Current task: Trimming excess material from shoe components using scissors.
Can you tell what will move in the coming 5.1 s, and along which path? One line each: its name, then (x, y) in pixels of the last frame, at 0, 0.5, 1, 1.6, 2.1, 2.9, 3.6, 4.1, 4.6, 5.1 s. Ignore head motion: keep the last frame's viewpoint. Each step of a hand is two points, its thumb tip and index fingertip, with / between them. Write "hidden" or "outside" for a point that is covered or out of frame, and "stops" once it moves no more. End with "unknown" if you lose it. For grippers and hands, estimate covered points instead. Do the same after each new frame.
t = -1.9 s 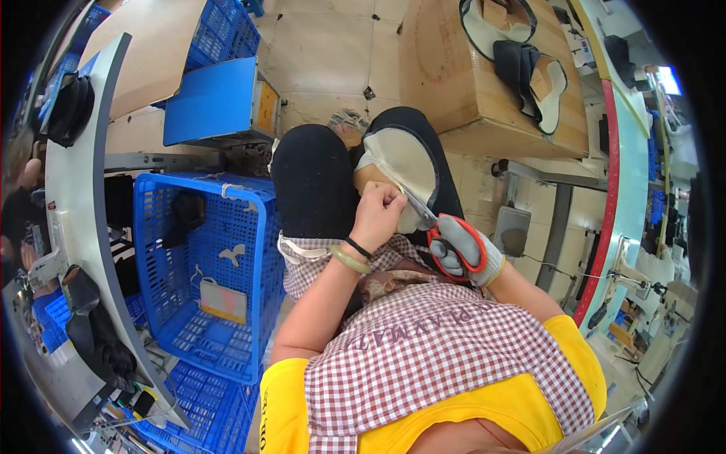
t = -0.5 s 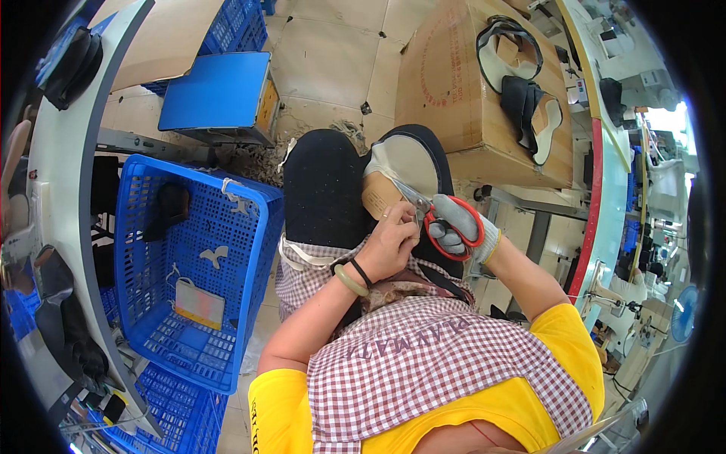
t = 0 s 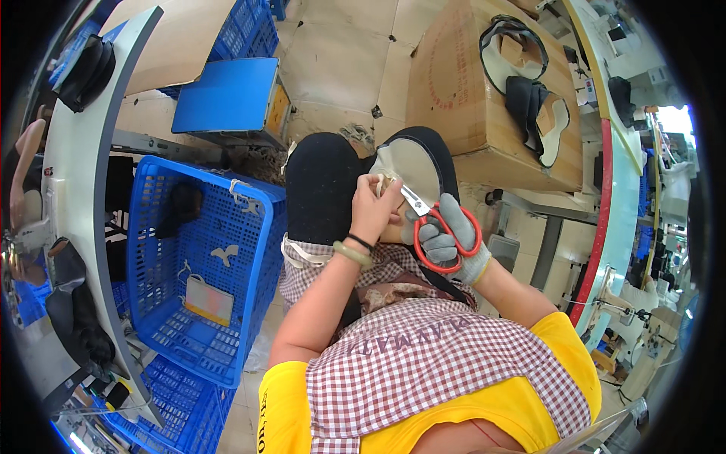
red-handled scissors: (429, 216) (432, 227) (454, 238) (452, 226) (450, 223) (450, 211) (439, 210) (445, 176) (449, 195) (454, 219)
black shoe upper with cream lining: (408, 176) (414, 187) (438, 183) (426, 186) (427, 186) (429, 179) (426, 174) (413, 178) (417, 185) (421, 184)
left hand: (394, 183)/(387, 186) (395, 181)/(391, 178) (414, 185)/(416, 182) (400, 184)/(403, 180) (411, 195)/(409, 195) (415, 204)/(415, 202) (394, 161)/(403, 164) (397, 161)/(393, 158) (402, 170)/(404, 169) (410, 168)/(412, 173)
right hand: (450, 195)/(417, 213) (453, 213)/(420, 224) (471, 232)/(445, 238) (464, 224)/(440, 209) (464, 214)/(439, 213) (458, 208)/(439, 196) (448, 211)/(431, 223) (450, 178)/(433, 170) (458, 195)/(441, 204) (459, 227)/(448, 199)

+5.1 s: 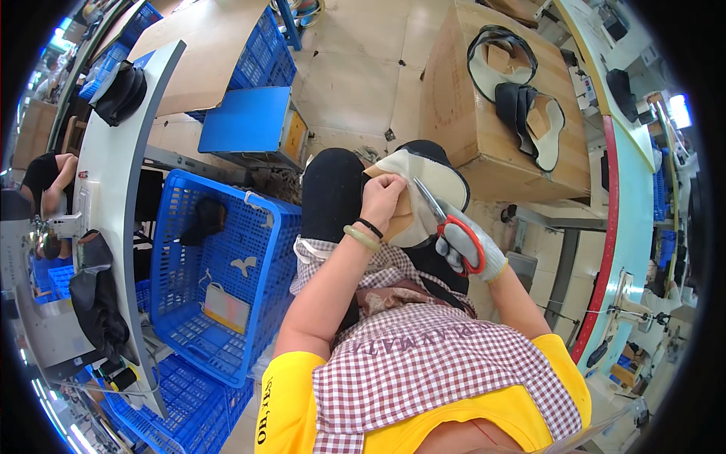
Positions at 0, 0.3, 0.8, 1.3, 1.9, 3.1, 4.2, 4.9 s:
red-handled scissors: (445, 224) (439, 222) (442, 223) (447, 223) (438, 207) (415, 205) (394, 220) (449, 230)
black shoe upper with cream lining: (413, 193) (410, 194) (411, 196) (414, 196) (412, 191) (413, 191) (367, 175) (426, 218)
left hand: (404, 180)/(407, 184) (407, 179)/(408, 183) (409, 187)/(408, 193) (409, 199)/(406, 203) (410, 211)/(406, 213) (364, 178)/(365, 178) (364, 203)/(365, 212) (358, 227)/(356, 221)
right hand: (447, 230)/(440, 206) (445, 221)/(432, 211) (445, 224)/(435, 211) (452, 223)/(439, 212) (445, 198)/(432, 209) (420, 193)/(413, 211) (412, 212)/(386, 221) (472, 222)/(449, 237)

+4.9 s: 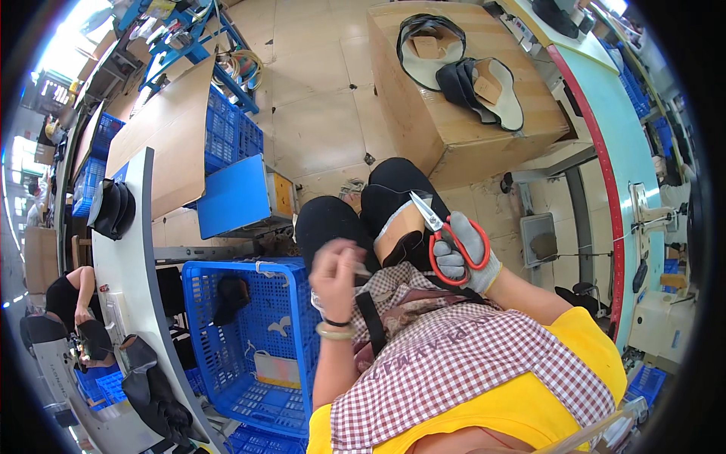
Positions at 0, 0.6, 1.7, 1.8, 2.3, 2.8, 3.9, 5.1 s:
red-handled scissors: (440, 229) (466, 181) (547, 134) (534, 124) (517, 119) hidden (350, 195) (441, 144)
black shoe upper with cream lining: (403, 233) (412, 217) (512, 96) (500, 93) (478, 96) stops
black shoe upper with cream lining: (230, 299) (230, 299) (230, 299) (230, 299) (230, 299) (229, 300) (319, 262) (402, 193)
left hand: (357, 260)/(353, 255) (411, 241)/(416, 236) (384, 182)/(378, 161) (339, 203)/(334, 190) (277, 353)/(275, 358) (236, 301)/(220, 301) (238, 240)/(228, 224) (365, 246)/(359, 231)
right hand: (458, 212)/(442, 235) (458, 194)/(444, 185) (523, 116)/(529, 115) (524, 113)/(531, 112) (505, 111)/(506, 112) (587, 85)/(588, 79) (332, 222)/(317, 197) (432, 155)/(434, 138)

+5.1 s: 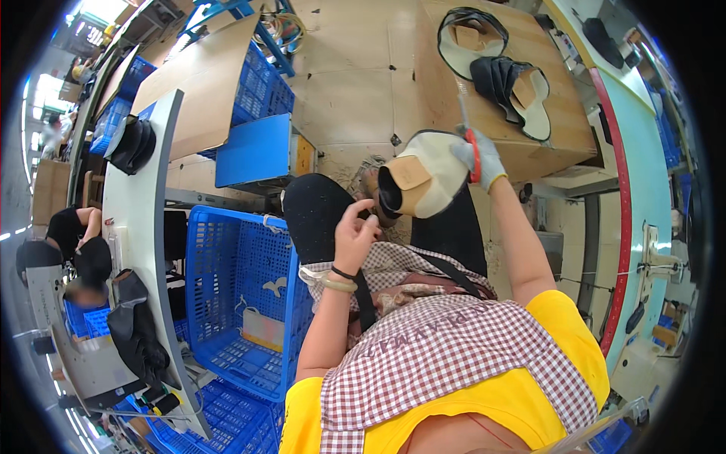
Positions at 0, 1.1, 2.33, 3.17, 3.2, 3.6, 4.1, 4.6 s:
red-handled scissors: (468, 136) (442, 240) (442, 241) (443, 249) (442, 249) (447, 252) (446, 252) (440, 240)
black shoe upper with cream lining: (422, 176) (371, 189) (388, 193) (401, 184) (401, 184) (405, 187) stops
left hand: (375, 220)/(372, 204) (369, 211)/(372, 216) (395, 235)/(396, 232) (410, 217)/(401, 214) (414, 215)/(405, 214) (420, 224)/(415, 230) (423, 234)/(418, 238) (415, 250)/(413, 252)
right hand: (458, 144)/(463, 129) (452, 236)/(427, 225) (453, 230)/(425, 237) (446, 244)/(434, 233) (444, 245)/(434, 233) (455, 243)/(439, 238) (456, 239)/(436, 240) (448, 229)/(434, 229)

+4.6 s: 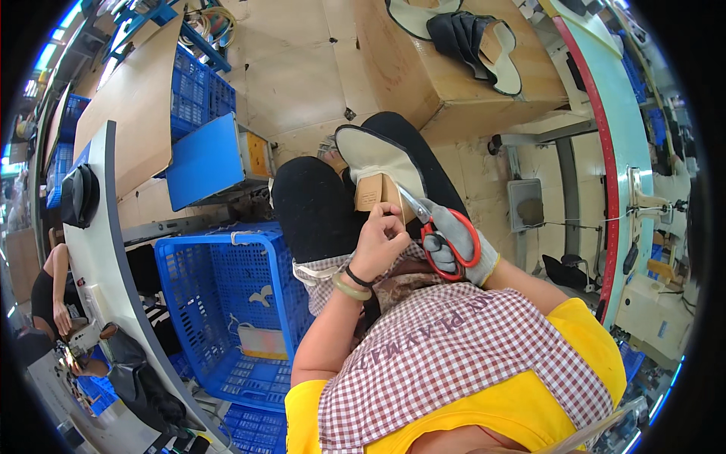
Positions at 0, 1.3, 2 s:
left hand: (404, 235)/(402, 238) (370, 196)/(374, 194) (372, 187)/(369, 182)

